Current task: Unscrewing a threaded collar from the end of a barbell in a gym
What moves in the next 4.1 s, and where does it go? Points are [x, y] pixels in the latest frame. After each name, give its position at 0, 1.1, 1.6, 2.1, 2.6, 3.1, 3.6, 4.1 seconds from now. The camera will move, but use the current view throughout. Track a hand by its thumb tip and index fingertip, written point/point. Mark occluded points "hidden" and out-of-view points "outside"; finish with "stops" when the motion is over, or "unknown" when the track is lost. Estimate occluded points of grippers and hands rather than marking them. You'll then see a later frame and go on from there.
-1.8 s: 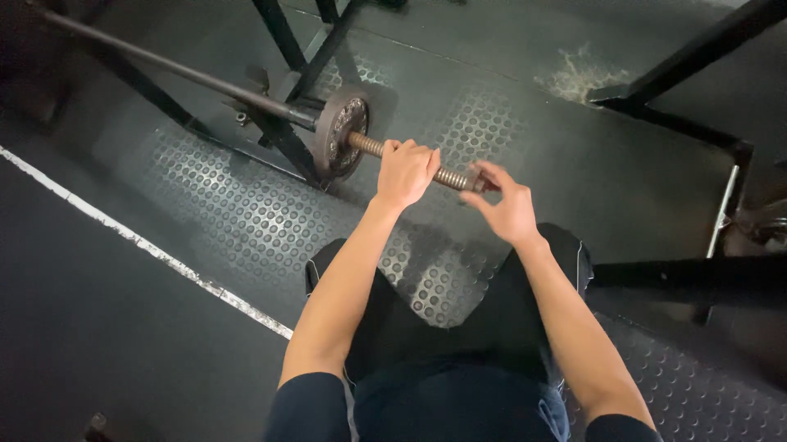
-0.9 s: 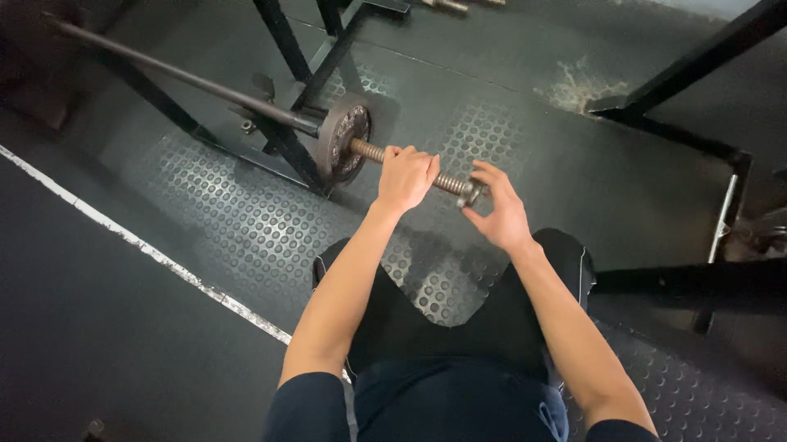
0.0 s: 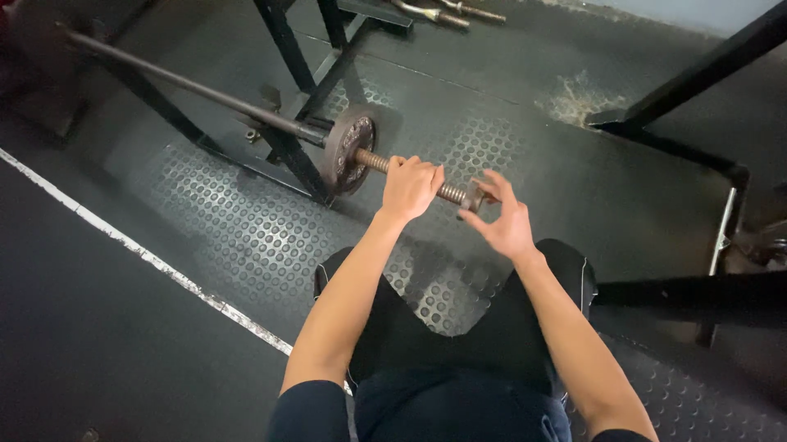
right hand: [458, 214]/[486, 169] [484, 191]/[463, 185] [460, 225]/[468, 240] [474, 220]/[473, 181] [463, 208]/[471, 190] [462, 216]/[479, 175] [460, 220]/[474, 175] [459, 214]/[471, 186]

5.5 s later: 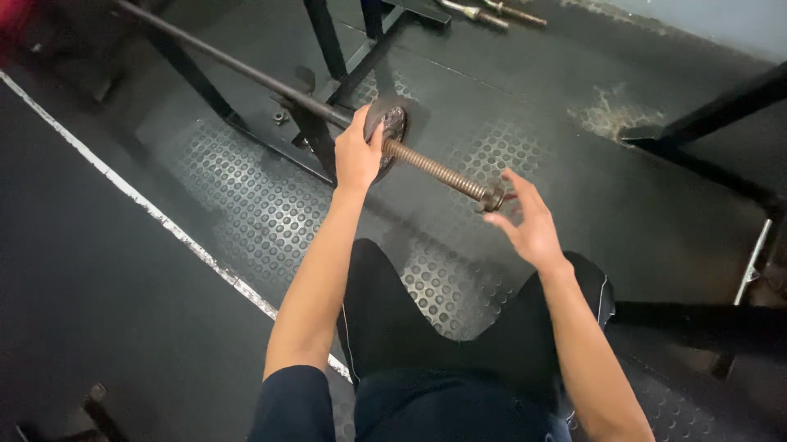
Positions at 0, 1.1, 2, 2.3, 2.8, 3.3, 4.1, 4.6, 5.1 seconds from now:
left hand: [384, 127]/[373, 107] [382, 130]/[372, 112] [381, 128]/[370, 112] [390, 135]/[384, 95] [385, 134]/[387, 101] [384, 135]/[388, 105] [386, 131]/[388, 101] stops
right hand: [483, 217]/[506, 170] [490, 215]/[505, 192] [490, 215]/[504, 187] [490, 209]/[505, 195] [502, 197]/[499, 206] [492, 215]/[504, 210] [486, 213]/[499, 193] [494, 206]/[503, 195] [489, 215]/[500, 191]

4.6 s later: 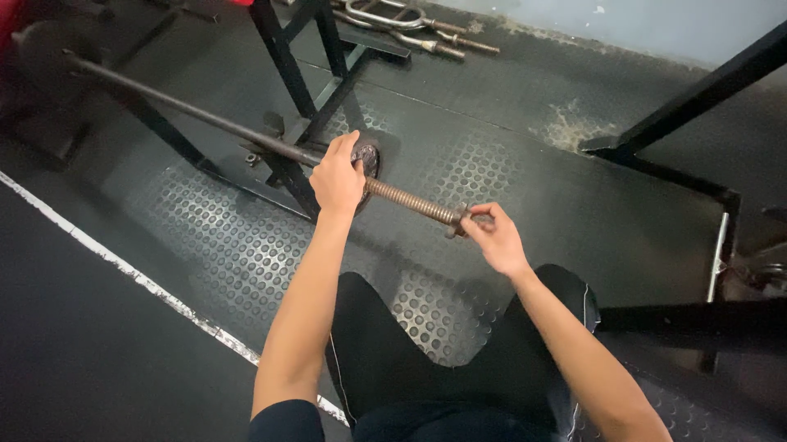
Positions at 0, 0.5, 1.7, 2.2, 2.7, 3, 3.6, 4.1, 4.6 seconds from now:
right hand: [464, 225]/[472, 214] [461, 234]/[468, 210] [466, 210]/[464, 212] [462, 233]/[470, 204] [459, 226]/[468, 209] [453, 221]/[460, 219] [454, 214]/[460, 215] [464, 219]/[467, 222] [463, 234]/[461, 234]

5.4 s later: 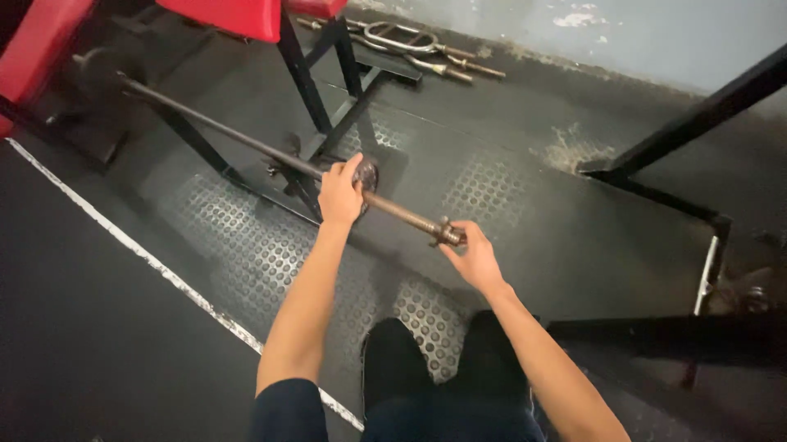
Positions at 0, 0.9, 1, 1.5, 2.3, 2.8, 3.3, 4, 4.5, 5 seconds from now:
right hand: [442, 247]/[453, 226] [445, 232]/[455, 230] [437, 248]/[453, 228] [442, 234]/[448, 238] [440, 239]/[449, 235] [440, 250]/[451, 226] [437, 233]/[446, 236] [441, 236]/[449, 234] [436, 250]/[449, 227] [443, 228]/[445, 238]

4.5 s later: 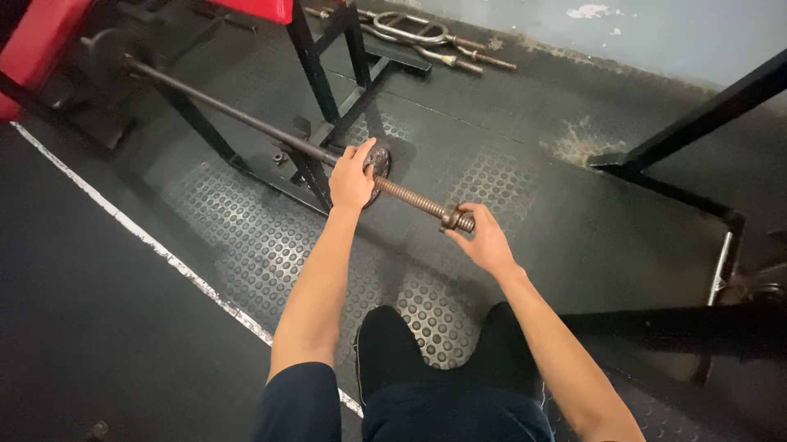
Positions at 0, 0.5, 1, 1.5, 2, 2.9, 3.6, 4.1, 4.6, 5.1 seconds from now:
right hand: [449, 232]/[463, 209] [456, 211]/[458, 222] [449, 231]/[462, 211] [456, 211]/[457, 222] [448, 224]/[461, 214] [447, 224]/[459, 214] [449, 230]/[457, 209] [452, 213]/[463, 209] [445, 226]/[458, 209] [444, 233]/[452, 211]

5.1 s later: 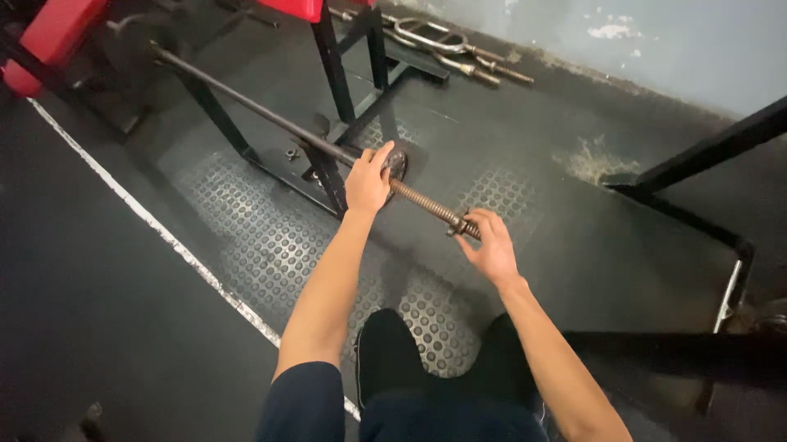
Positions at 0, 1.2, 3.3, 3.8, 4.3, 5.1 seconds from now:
left hand: [386, 172]/[391, 145] [388, 171]/[392, 145] [389, 166]/[395, 144] [386, 173]/[393, 142] [377, 191]/[384, 162] [380, 184]/[385, 168]
right hand: [456, 238]/[466, 217] [463, 221]/[472, 219] unknown

